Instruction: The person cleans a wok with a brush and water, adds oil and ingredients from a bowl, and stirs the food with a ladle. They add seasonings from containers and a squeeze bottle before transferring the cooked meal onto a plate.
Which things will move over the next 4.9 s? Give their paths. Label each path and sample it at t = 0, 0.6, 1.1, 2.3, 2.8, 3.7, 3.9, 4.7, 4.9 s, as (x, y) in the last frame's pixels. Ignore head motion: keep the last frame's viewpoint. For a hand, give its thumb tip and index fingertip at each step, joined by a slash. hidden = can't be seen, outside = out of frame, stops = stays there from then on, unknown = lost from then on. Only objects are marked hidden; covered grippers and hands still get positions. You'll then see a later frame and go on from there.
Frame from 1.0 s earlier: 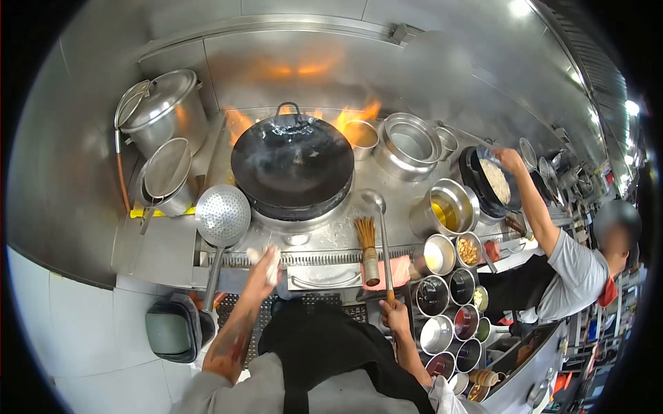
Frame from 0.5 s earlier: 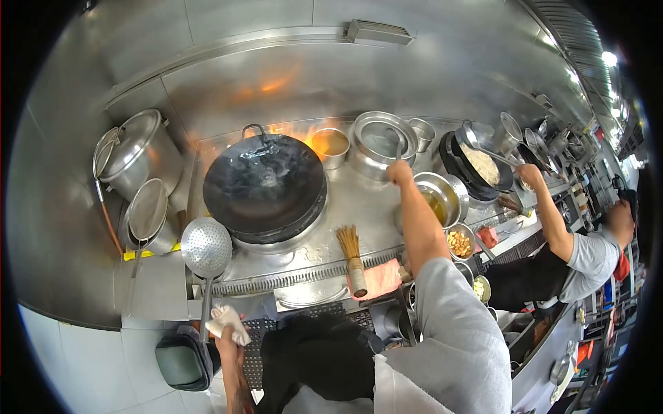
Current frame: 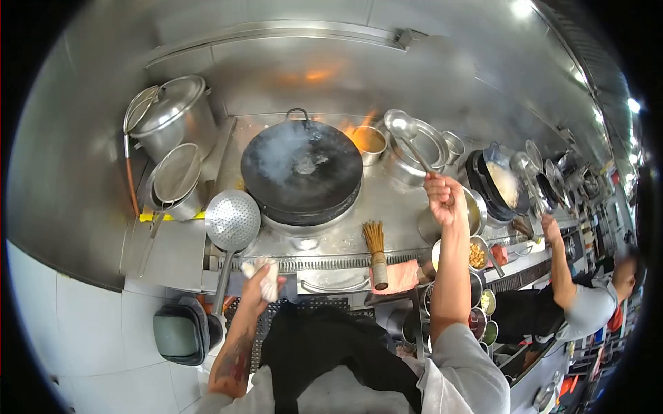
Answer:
black wok: (301, 168) (301, 168) (300, 165) (290, 175) (300, 167) (296, 158) (300, 160) stops
long steel ladle: (412, 148) (355, 165) (374, 187) (378, 215) (395, 257) (384, 240) stops
bamboo wok brush: (376, 255) (376, 255) (376, 255) (376, 255) (376, 255) (286, 182) (337, 118) (341, 138) (309, 148)
white cloth: (266, 278) (280, 277) (300, 217) (241, 196) (290, 219) (261, 274) stops
left hand: (266, 268)/(273, 266) (279, 271)/(290, 267) (298, 201)/(309, 208) (249, 194)/(249, 203) (286, 210)/(295, 214) (322, 215)/(310, 201) (323, 210)/(317, 210) (325, 210)/(320, 207) (326, 208)/(321, 206)
right hand: (439, 175)/(432, 176) (393, 240)/(392, 240) (376, 278)/(377, 276) (366, 283)/(366, 284) (389, 312)/(399, 309) (315, 185)/(312, 167) (333, 134)/(340, 135) (340, 157)/(339, 157) (321, 148)/(325, 150)

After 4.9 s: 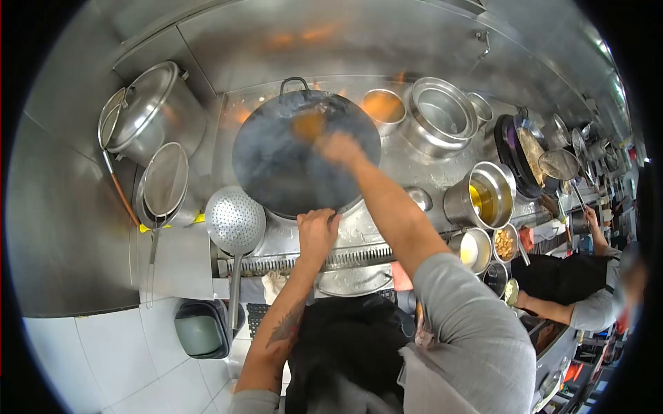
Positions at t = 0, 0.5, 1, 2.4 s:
black wok: (306, 153) (304, 158) (304, 151) (288, 172)
bamboo wok brush: (313, 129) (293, 174) (289, 192) (389, 246)
left hand: (340, 215)/(334, 212) (337, 219)/(333, 213) (337, 218)/(333, 211) (339, 258)/(337, 244)
right hand: (328, 134)/(333, 133) (306, 165)/(316, 168) (316, 181)/(317, 178) (390, 277)/(398, 266)

